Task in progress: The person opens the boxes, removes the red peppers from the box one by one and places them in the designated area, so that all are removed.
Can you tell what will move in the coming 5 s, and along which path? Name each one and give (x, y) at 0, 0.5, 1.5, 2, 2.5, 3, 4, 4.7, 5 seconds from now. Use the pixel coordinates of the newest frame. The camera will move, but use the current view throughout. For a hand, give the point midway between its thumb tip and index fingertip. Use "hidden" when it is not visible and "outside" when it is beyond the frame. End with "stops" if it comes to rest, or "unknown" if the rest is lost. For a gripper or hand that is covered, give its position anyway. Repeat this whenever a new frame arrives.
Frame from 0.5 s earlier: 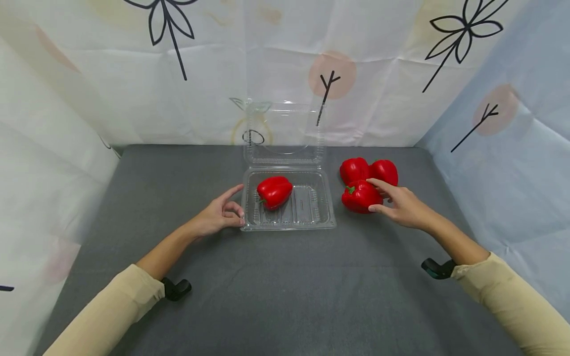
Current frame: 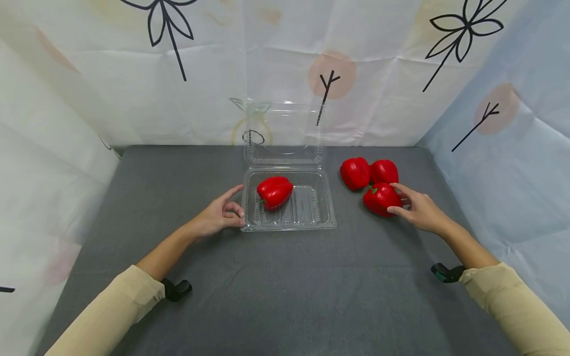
red bell pepper: (382, 200) (392, 202) stops
right hand: (390, 198) (400, 200) (399, 194) (380, 175) (338, 171) (305, 184) (282, 188) (277, 190) (277, 191)

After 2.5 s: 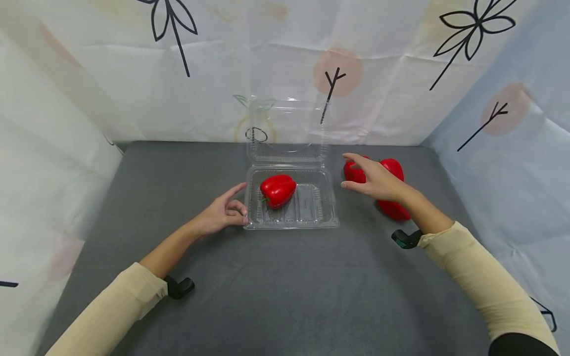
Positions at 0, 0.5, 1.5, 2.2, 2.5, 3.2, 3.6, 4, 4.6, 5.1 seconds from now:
red bell pepper: (278, 190) (278, 190) (278, 190) (278, 191) (279, 191) (284, 186) (287, 188) (298, 190) (332, 181) (353, 188)
right hand: (342, 171) (308, 183) (285, 187) (280, 189) (280, 190) (286, 187) (289, 189) (300, 189) (337, 182) (359, 191)

